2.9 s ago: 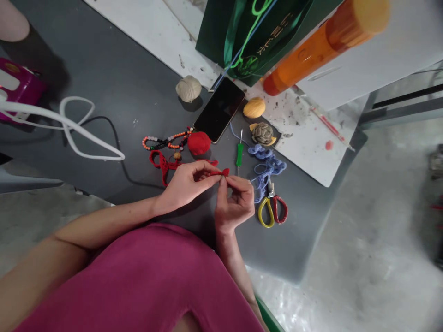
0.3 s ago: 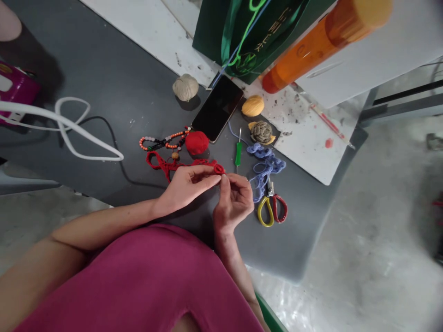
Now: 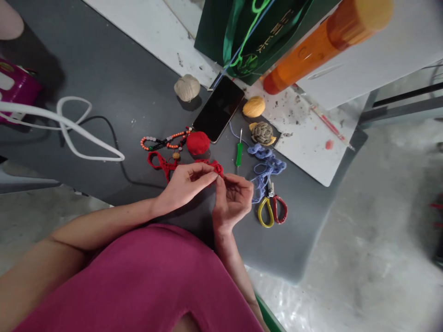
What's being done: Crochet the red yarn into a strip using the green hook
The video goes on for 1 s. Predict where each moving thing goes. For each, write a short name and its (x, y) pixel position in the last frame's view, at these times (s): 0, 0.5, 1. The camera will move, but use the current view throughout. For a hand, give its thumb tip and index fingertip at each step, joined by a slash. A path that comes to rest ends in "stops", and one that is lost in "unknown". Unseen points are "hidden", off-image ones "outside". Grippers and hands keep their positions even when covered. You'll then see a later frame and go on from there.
left hand: (221, 175)/(220, 179) (220, 175)/(220, 178) (220, 180)/(229, 176)

